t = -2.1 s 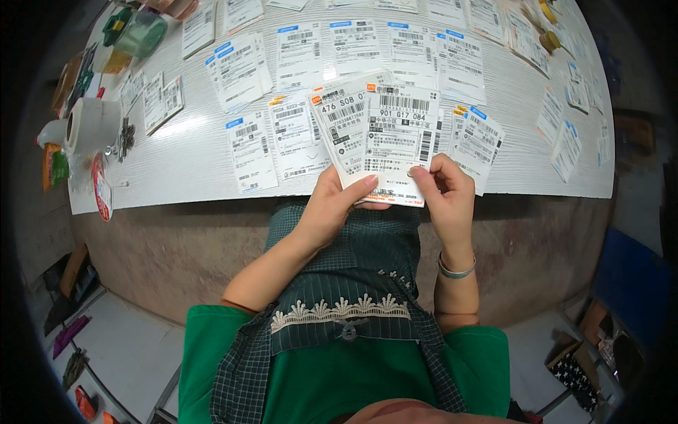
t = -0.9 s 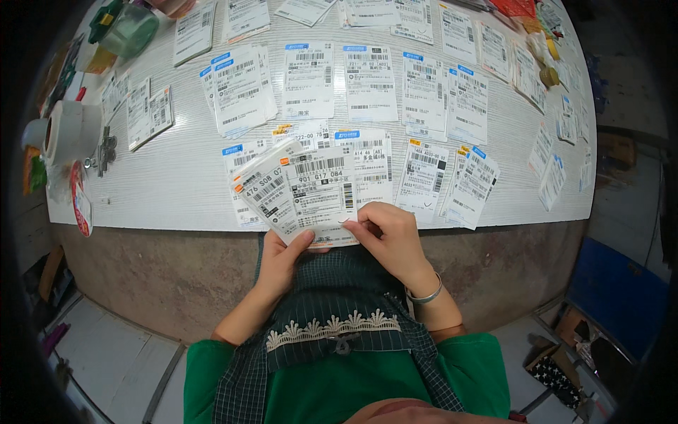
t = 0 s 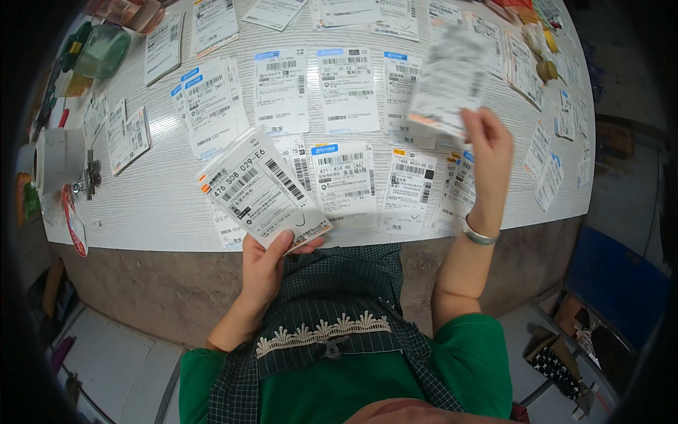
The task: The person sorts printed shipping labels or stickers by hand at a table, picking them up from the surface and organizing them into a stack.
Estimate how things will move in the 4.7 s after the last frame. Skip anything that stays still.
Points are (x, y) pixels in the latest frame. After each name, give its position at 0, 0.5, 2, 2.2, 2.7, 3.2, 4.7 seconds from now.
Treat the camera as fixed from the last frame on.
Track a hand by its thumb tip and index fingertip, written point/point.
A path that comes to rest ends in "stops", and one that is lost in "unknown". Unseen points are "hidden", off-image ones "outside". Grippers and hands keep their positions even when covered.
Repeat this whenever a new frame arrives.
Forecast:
fanned stack of shipping labels: (260, 189) (296, 187) (322, 208) (314, 206) (319, 206) (299, 210) (279, 204)
orange-logo shipping label marked 901: (450, 83) (411, 97) stops
small bunch of orange-logo labels marked 476: (263, 193) (310, 194) (421, 215) (384, 218) (409, 213) (388, 206) (344, 202)
left hand: (286, 231)/(296, 211) (325, 236)/(321, 211) (345, 256)/(345, 228) (345, 256)/(343, 227) (341, 251)/(339, 221) (318, 245)/(325, 221) (311, 245)/(308, 220)
right hand: (462, 112)/(463, 129) (418, 182)/(419, 186) (431, 240)/(428, 252) (398, 248)/(399, 250) (426, 239)/(422, 244) (403, 235)/(400, 236) (368, 229)/(362, 226)

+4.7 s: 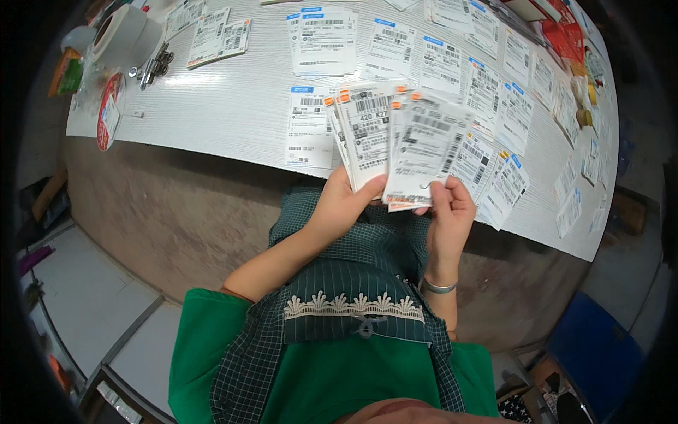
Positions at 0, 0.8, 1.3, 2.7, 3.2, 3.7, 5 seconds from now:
fanned stack of shipping labels: (366, 136) (398, 138) (371, 119) (249, 154) (229, 151) (253, 149) (195, 160)
small bunch of orange-logo labels marked 476: (426, 151) (542, 144) stops
left hand: (384, 180)/(384, 161) (409, 181)/(404, 164) (380, 165)/(373, 145) (276, 190)/(265, 168) (257, 185)/(243, 161) (276, 185)/(266, 163) (227, 180)/(215, 164)
right hand: (435, 184)/(430, 180) (544, 163)/(540, 165) (542, 180)/(543, 181) (351, 244)/(353, 239) (350, 247)/(353, 243) (351, 248)/(354, 244) (326, 173)/(325, 149)

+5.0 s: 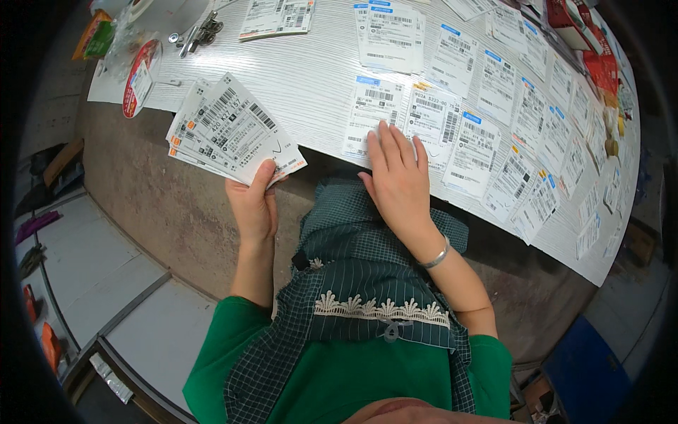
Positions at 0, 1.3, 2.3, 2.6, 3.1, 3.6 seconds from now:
fanned stack of shipping labels: (233, 132) (377, 148) (339, 189) (318, 186) (382, 158) (384, 154)
left hand: (267, 160)/(255, 141) (387, 195)/(383, 172) (354, 230)/(356, 209) (344, 222)/(343, 201) (382, 197)/(385, 181) (381, 190)/(388, 179)
right hand: (372, 167)/(376, 142) (457, 217)/(455, 207) (379, 226)/(390, 208) (374, 223)/(380, 203) (411, 205)/(416, 196) (426, 190)/(432, 195)

